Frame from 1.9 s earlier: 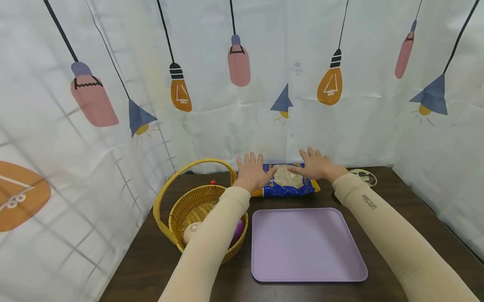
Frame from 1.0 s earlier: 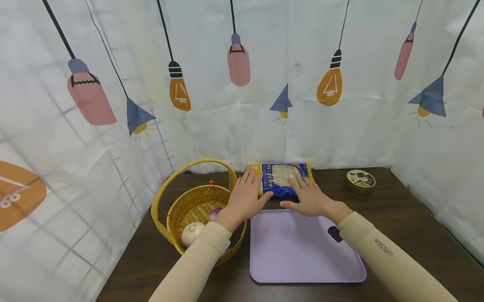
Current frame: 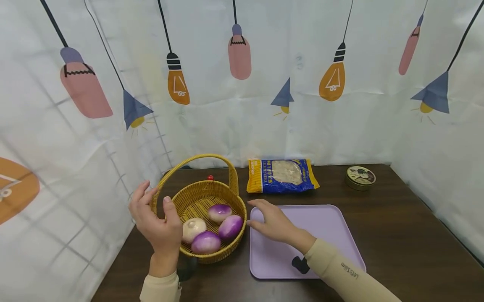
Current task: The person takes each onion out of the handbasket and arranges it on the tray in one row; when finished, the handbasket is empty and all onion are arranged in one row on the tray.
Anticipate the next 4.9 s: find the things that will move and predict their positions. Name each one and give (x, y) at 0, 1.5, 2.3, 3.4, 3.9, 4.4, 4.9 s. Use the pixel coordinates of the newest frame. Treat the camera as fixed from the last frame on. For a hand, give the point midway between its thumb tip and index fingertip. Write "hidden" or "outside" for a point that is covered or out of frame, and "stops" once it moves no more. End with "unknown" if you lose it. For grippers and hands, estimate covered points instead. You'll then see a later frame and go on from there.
purple onion: (231, 226) (228, 225) (232, 216) (255, 210) (268, 207) (270, 210) (264, 219)
left hand: (150, 195) (162, 218) stops
right hand: (240, 214) (218, 225) (221, 217) (246, 209) (258, 207) (262, 211) (256, 218)

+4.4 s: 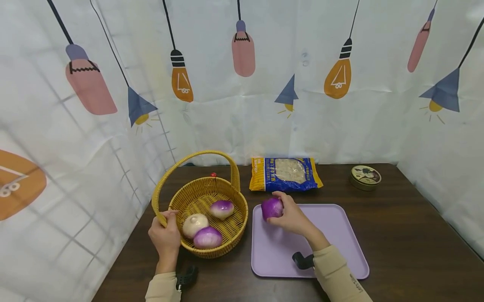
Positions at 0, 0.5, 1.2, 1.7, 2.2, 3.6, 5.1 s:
purple onion: (272, 209) (266, 217) (263, 218) (261, 220) stops
right hand: (263, 209) (258, 216) (255, 221) (254, 223) (254, 223) (242, 206) (194, 235)

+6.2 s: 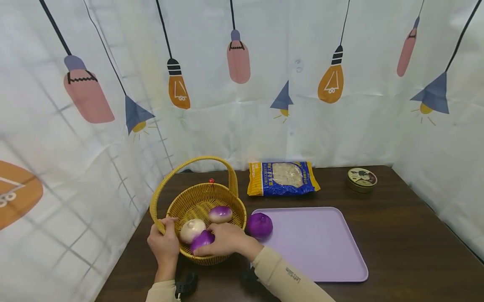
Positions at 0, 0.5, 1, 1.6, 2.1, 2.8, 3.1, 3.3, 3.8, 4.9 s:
purple onion: (202, 242) (211, 232) (232, 228) (264, 221) (283, 218) (288, 223) stops
right hand: (193, 245) (198, 234) (219, 229) (254, 221) (274, 219) (282, 224) stops

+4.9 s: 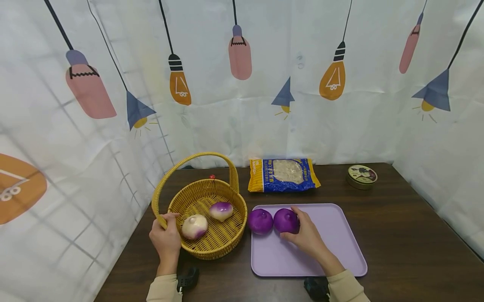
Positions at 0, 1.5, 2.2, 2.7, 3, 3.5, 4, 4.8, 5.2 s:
white and purple onion: (221, 211) (221, 211) (219, 210) (218, 211) (218, 211) (218, 211) (217, 209) (226, 207) (235, 207)
right hand: (280, 223) (227, 207) (208, 211) (210, 209) (209, 208) (209, 209) (207, 210) (215, 207) (221, 207)

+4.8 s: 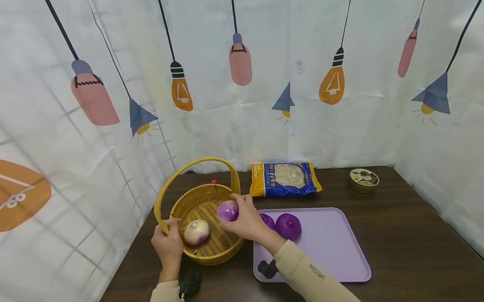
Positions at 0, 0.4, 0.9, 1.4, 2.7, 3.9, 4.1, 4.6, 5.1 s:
white and purple onion: (228, 211) (237, 211) (258, 209) (282, 207) (319, 212) (319, 219) (318, 221) (315, 225) (315, 223)
right hand: (217, 211) (223, 211) (245, 209) (271, 207) (313, 209) (311, 219) (312, 221) (310, 226) (310, 226)

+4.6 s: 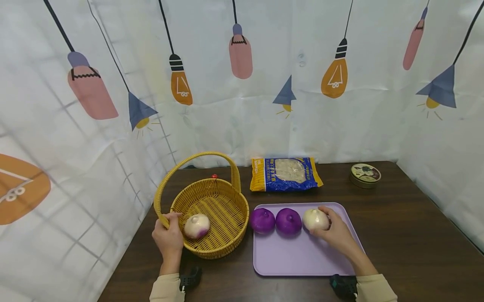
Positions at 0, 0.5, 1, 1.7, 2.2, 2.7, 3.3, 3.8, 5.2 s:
right hand: (310, 222) (311, 221) (310, 222) (314, 215) (304, 198) (253, 191) (213, 206) (202, 217) (186, 229)

